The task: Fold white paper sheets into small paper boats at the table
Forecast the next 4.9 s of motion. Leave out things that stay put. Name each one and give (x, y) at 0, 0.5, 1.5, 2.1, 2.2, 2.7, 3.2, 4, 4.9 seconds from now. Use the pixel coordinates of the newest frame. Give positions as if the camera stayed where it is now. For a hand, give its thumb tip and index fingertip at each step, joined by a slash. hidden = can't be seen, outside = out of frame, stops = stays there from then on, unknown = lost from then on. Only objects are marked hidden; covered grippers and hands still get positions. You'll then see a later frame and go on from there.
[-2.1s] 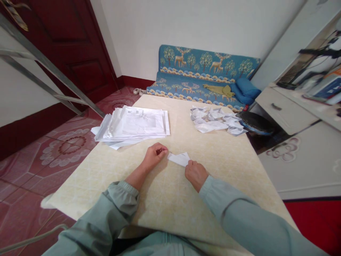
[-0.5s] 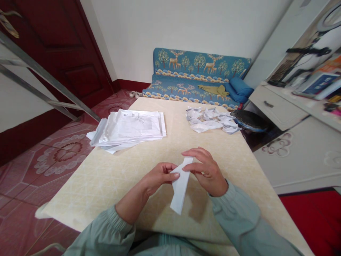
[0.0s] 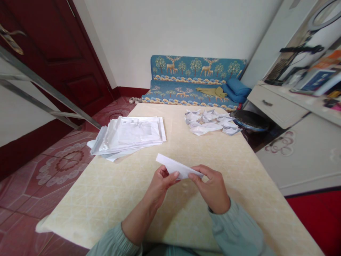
folded white paper: (180, 169) (177, 172) (179, 179) (170, 173) (171, 173) (175, 175) (179, 179) (179, 168) (178, 174)
left hand: (178, 173)/(177, 167) (179, 175)/(177, 161) (172, 169)/(170, 170) (159, 163)/(158, 163) (155, 162)/(154, 161) (165, 164)/(164, 165) (174, 170)/(173, 174) (182, 174)/(183, 165) (178, 167)/(181, 161)
right hand: (191, 173)/(189, 173) (191, 176)/(191, 186) (186, 175)/(186, 179) (190, 172)/(187, 176) (196, 172)/(193, 175) (184, 170)/(182, 170) (186, 172)/(184, 175) (190, 174)/(185, 172) (182, 176)/(175, 170)

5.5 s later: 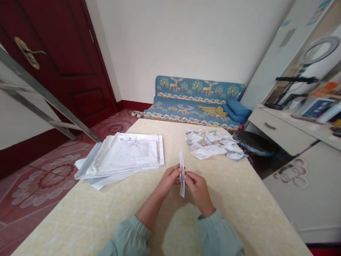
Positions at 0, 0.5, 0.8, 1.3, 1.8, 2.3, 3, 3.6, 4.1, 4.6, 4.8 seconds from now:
folded white paper: (182, 174) (180, 175) (178, 180) (178, 185) (180, 176) (182, 176) (177, 188) (181, 192) stops
left hand: (182, 169)/(186, 166) (179, 175)/(180, 163) (174, 176)/(176, 160) (175, 182)/(175, 162) (179, 180)/(177, 165) (177, 180)/(179, 179) (175, 175)/(176, 175) (179, 179)/(180, 180) (183, 181)/(183, 177) (183, 183)/(180, 182) (180, 180)/(178, 180)
right hand: (185, 175)/(180, 174) (185, 178)/(182, 173) (186, 179)/(183, 175) (185, 183)/(181, 177) (185, 180)/(185, 180) (183, 181)/(185, 187) (185, 186)/(184, 186) (189, 183)/(184, 178) (189, 184)/(186, 184) (188, 186)/(186, 183) (188, 187)/(184, 180)

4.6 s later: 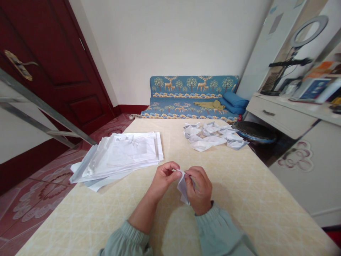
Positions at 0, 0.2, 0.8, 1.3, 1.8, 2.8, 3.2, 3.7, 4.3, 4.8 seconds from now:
folded white paper: (182, 186) (182, 185) (178, 186) (176, 187) (172, 188) (183, 185) (186, 188) (185, 184) (183, 180) (183, 180)
left hand: (182, 173)/(179, 173) (179, 171)/(177, 172) (178, 170)/(175, 171) (180, 171)/(176, 171) (178, 170)/(175, 170) (183, 176)/(185, 170) (184, 180)/(190, 178) (181, 177)/(183, 177) (185, 176)/(184, 167) (183, 175)/(185, 172)
right hand: (188, 176)/(185, 173) (188, 177)/(183, 170) (187, 179)/(182, 176) (185, 180)/(179, 180) (179, 182)/(175, 180) (187, 171)/(189, 170) (186, 177)/(189, 177) (185, 174)/(186, 177) (188, 171)/(188, 170) (189, 170)/(188, 171)

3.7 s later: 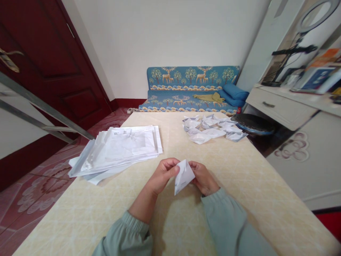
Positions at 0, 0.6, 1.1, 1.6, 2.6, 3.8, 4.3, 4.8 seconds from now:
folded white paper: (184, 176) (182, 171) (182, 172) (182, 171) (184, 166) (184, 178) (182, 176) (182, 170)
left hand: (180, 168)/(183, 169) (184, 168)/(183, 159) (183, 167)/(184, 164) (181, 162)/(181, 164) (184, 166)/(185, 167) (187, 166)/(185, 167) (188, 169)/(186, 168) (185, 167)/(183, 166)
right hand: (184, 166)/(185, 169) (188, 163)/(187, 162) (188, 162)/(187, 163) (187, 162)/(187, 165) (188, 164)/(185, 166) (190, 163)/(189, 168) (190, 162)/(189, 167) (191, 162)/(188, 164)

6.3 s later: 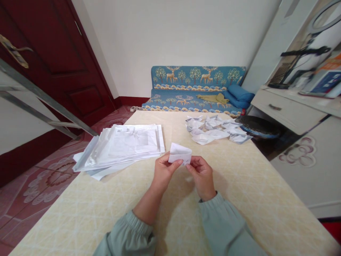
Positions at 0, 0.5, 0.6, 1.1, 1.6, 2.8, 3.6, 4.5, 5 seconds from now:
folded white paper: (180, 154) (186, 165) (186, 165) (179, 172) (182, 158) (181, 182) (179, 179) stops
left hand: (183, 161)/(182, 159) (187, 167)/(181, 156) (186, 165)/(180, 155) (177, 157)/(176, 156) (175, 155)/(174, 157) (176, 175)/(182, 177) (171, 176)/(177, 176) (169, 176)/(173, 174) (178, 181)/(181, 179)
right hand: (187, 164)/(189, 161) (188, 163)/(190, 161) (189, 162)/(192, 163) (186, 165)/(190, 172) (188, 162)/(188, 166) (186, 174)/(184, 173) (185, 179)/(184, 177) (196, 177)/(188, 175) (193, 171)/(190, 170)

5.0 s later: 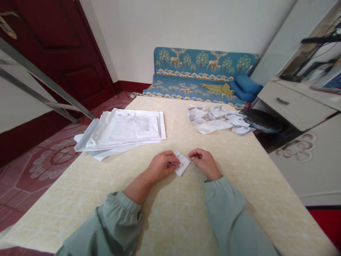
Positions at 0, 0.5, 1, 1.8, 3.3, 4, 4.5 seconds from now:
folded white paper: (181, 164) (179, 162) (179, 156) (177, 153) stops
left hand: (178, 166)/(181, 164) (179, 166)/(178, 151) (171, 153)/(170, 155) (177, 161)/(175, 155) (179, 162)/(177, 168) (177, 157)/(174, 163) (171, 150)/(170, 149)
right hand: (193, 158)/(190, 156) (185, 162)/(189, 162) (184, 156)/(187, 157) (186, 152)/(188, 153) (179, 155)/(181, 160) (184, 152)/(185, 162) (184, 152)/(184, 158)

